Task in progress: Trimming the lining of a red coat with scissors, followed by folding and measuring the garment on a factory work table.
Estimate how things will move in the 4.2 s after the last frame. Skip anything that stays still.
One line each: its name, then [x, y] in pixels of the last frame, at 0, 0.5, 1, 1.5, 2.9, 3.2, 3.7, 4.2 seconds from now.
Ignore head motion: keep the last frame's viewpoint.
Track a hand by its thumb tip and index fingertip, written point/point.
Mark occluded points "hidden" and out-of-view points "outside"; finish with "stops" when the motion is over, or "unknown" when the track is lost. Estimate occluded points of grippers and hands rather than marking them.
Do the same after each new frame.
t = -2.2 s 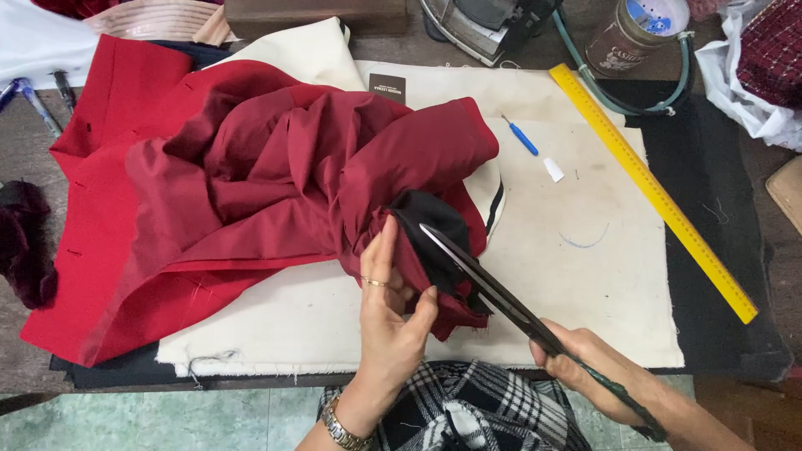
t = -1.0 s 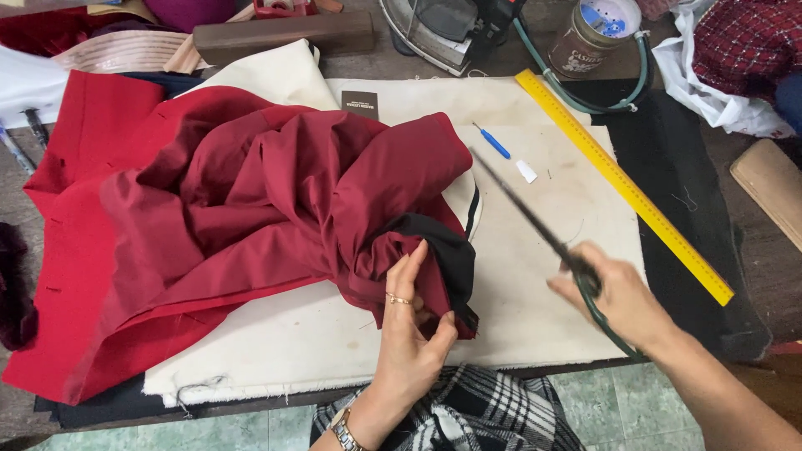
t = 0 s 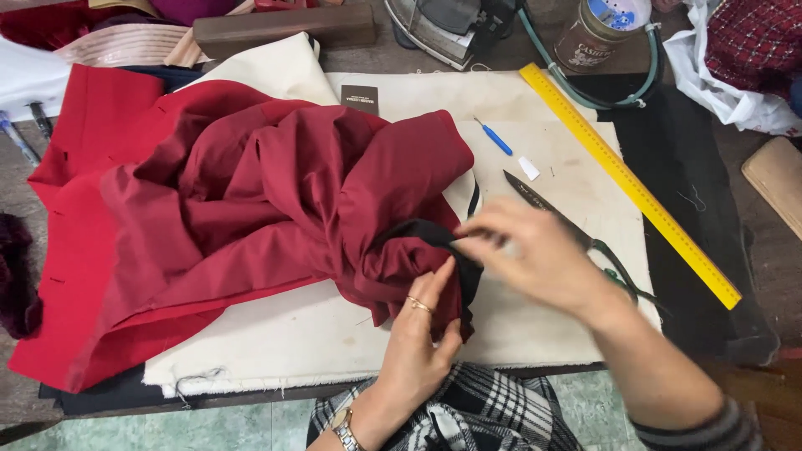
left hand: [455, 323]/[451, 260] [398, 309]/[423, 279] [363, 266]/[409, 231] [358, 277]/[374, 251] [358, 248]/[346, 262] [357, 279]/[342, 284] [361, 271]/[355, 280] [342, 315]/[363, 284]
right hand: [460, 245]/[455, 239] [434, 258]/[421, 263] [423, 267]/[429, 261] [439, 234]/[431, 237] [446, 283]/[441, 281] [398, 265]/[381, 255] [413, 288]/[409, 284] [409, 280]/[402, 286]

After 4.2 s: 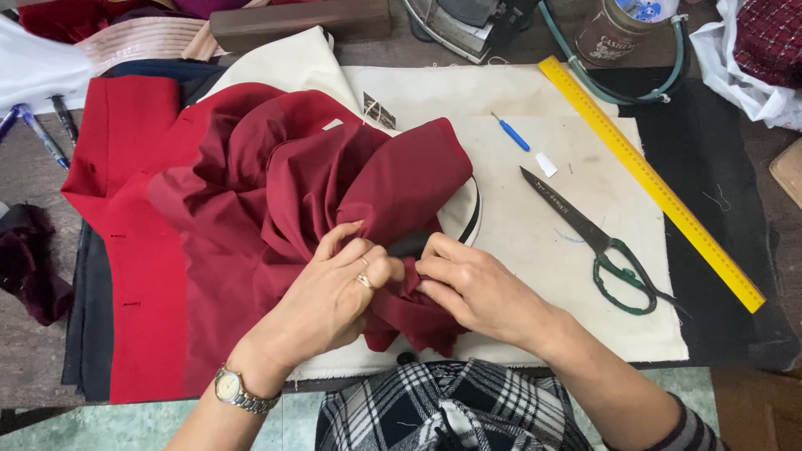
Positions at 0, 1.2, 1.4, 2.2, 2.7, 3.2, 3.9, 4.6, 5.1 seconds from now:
red coat with dark red lining: [269, 225] [284, 235] [283, 233] [286, 233] [285, 235] [284, 235] [340, 189] [302, 204] [301, 208]
left hand: [357, 313]/[378, 282] [411, 300]/[421, 302] [409, 314]/[414, 314] [421, 332]/[413, 330] [417, 333]/[411, 332] [415, 336]/[422, 315] [369, 250]/[369, 247] [400, 262]/[401, 256] [389, 286]/[389, 278]
right hand: [425, 280]/[418, 286] [465, 314]/[458, 315] [464, 312]/[458, 315] [488, 266]/[487, 267] [437, 287]/[441, 302] [439, 299]/[433, 298] [475, 181]/[488, 209] [441, 232]/[437, 243] [456, 247]/[447, 247]

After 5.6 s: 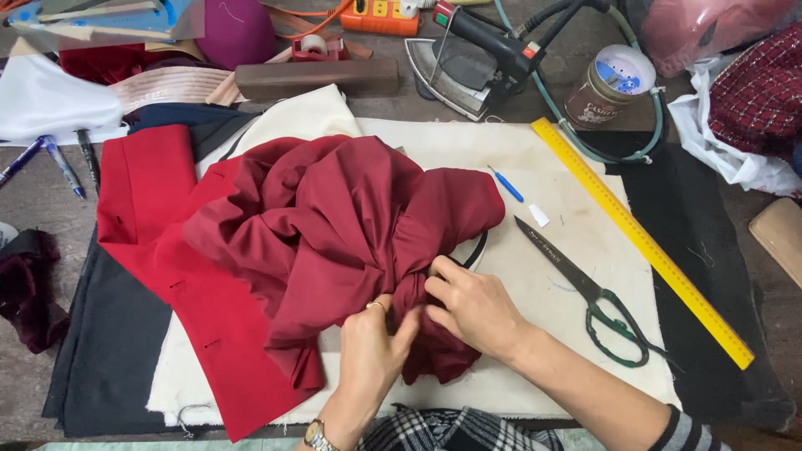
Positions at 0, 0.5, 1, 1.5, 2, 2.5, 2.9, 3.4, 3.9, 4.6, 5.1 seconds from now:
red coat with dark red lining: [311, 253] [311, 256] [311, 255] [309, 254] [316, 247] [311, 237] [296, 250] [294, 247] [294, 247] [296, 247] [301, 247]
left hand: [418, 309]/[391, 327] [391, 311]/[396, 312] [400, 298]/[390, 301] [381, 292]/[369, 288] [358, 284]/[340, 273] [368, 304]/[347, 285] [359, 291]/[339, 282] [397, 277]/[396, 302] [337, 272]/[350, 270] [374, 279]/[354, 283] [362, 244]/[343, 245]
right hand: [428, 307]/[440, 296] [425, 279]/[439, 271] [420, 278]/[438, 282] [407, 263]/[414, 274] [408, 254]/[427, 268] [448, 232]/[462, 249] [424, 243]/[424, 256] [418, 240]/[420, 254] [415, 229]/[418, 246] [411, 212]/[396, 222] [401, 352]/[406, 305]

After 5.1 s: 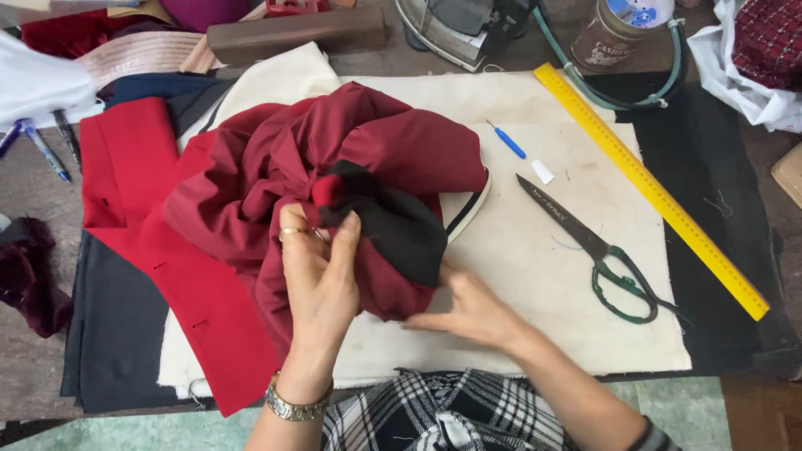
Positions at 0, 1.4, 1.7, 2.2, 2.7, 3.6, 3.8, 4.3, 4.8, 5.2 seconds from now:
red coat with dark red lining: [286, 223] [279, 234] [280, 233] [277, 233] [277, 237] [271, 238] [272, 238] [270, 240] stops
large green-handled scissors: [593, 247] [593, 247] [593, 247] [589, 247] [591, 251] [512, 324] [496, 327] [451, 316] [454, 315] [459, 326]
left hand: [350, 217]/[329, 218] [306, 228]/[318, 181] [332, 216]/[293, 176] [321, 259]/[277, 185] [322, 275]/[273, 193] [321, 278]/[275, 199] [321, 279]/[275, 200] [303, 278]/[276, 207] [295, 278]/[278, 212] [302, 288]/[281, 217]
right hand: [400, 325]/[404, 277] [423, 313]/[386, 326] [413, 320]/[390, 335] [588, 288]/[589, 236] [607, 299]/[602, 242] [538, 343]/[521, 348] [514, 342]/[507, 350] [475, 332]/[470, 343] [467, 329]/[484, 341] [479, 343]/[481, 349]

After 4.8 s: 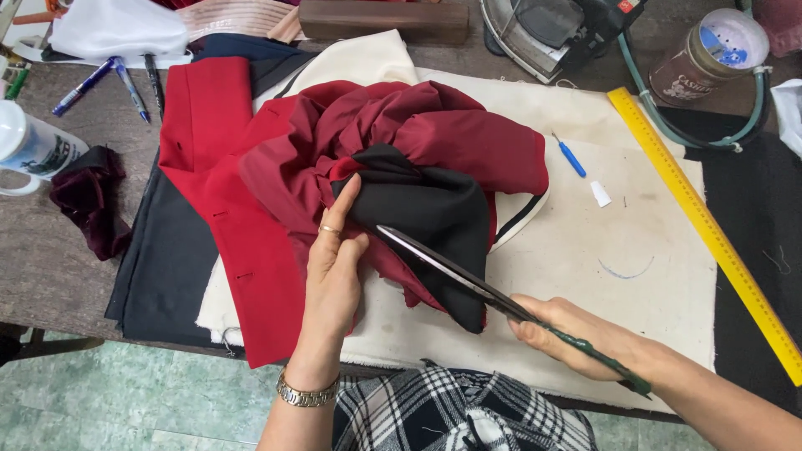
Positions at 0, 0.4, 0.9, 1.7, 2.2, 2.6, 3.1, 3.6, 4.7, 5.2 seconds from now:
red coat with dark red lining: [343, 203] [341, 205] [338, 207] [333, 212] [332, 213] [332, 216] [335, 210] [344, 207] [352, 203] [353, 201]
large green-handled scissors: [511, 308] [514, 321] [522, 340] [524, 343] [516, 331] [542, 307] [627, 288] [634, 268] stops
left hand: [360, 245]/[356, 180] [364, 255]/[358, 184] [371, 260]/[362, 187] [396, 244]/[360, 172] [423, 257]/[381, 173] [442, 267]/[389, 184] [421, 254]/[395, 199] [428, 253]/[415, 232] [501, 326]/[529, 323] [451, 252]/[466, 240]
right hand: [517, 326]/[526, 343] [527, 342]/[520, 351] [538, 367]/[531, 370] [540, 378]/[519, 367] [524, 361]/[513, 357] [550, 346]/[528, 333] [609, 315]/[635, 292] [557, 256]/[553, 229] [464, 275]/[489, 263] [482, 263]/[497, 270]

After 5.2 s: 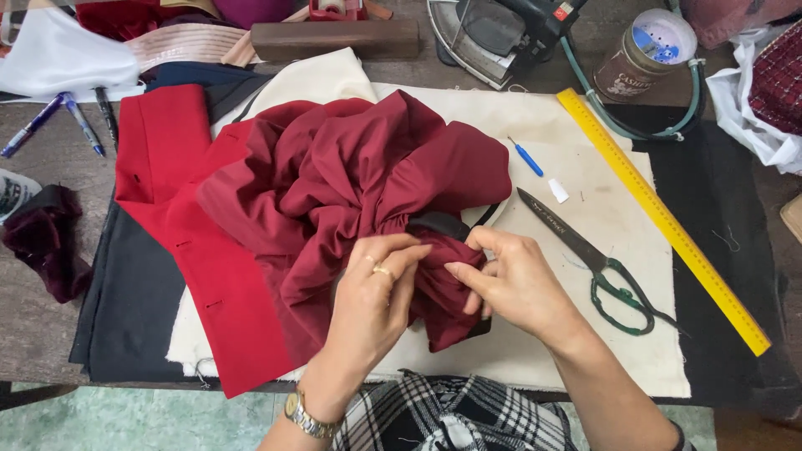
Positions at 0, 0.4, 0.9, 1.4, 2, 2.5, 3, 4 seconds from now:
left hand: [412, 261]/[426, 248] [412, 242]/[406, 247] [411, 252]/[394, 230] [386, 265]/[387, 258] [371, 272]/[357, 246] [389, 263]/[375, 252] [392, 266]/[382, 258] [391, 235]/[367, 240]
right hand: [447, 268]/[462, 273] [466, 278]/[461, 283] [466, 281]/[454, 252] [437, 253]/[426, 253] [429, 262]/[416, 270] [421, 254]/[411, 253] [419, 252]/[409, 241] [398, 244]/[404, 240]

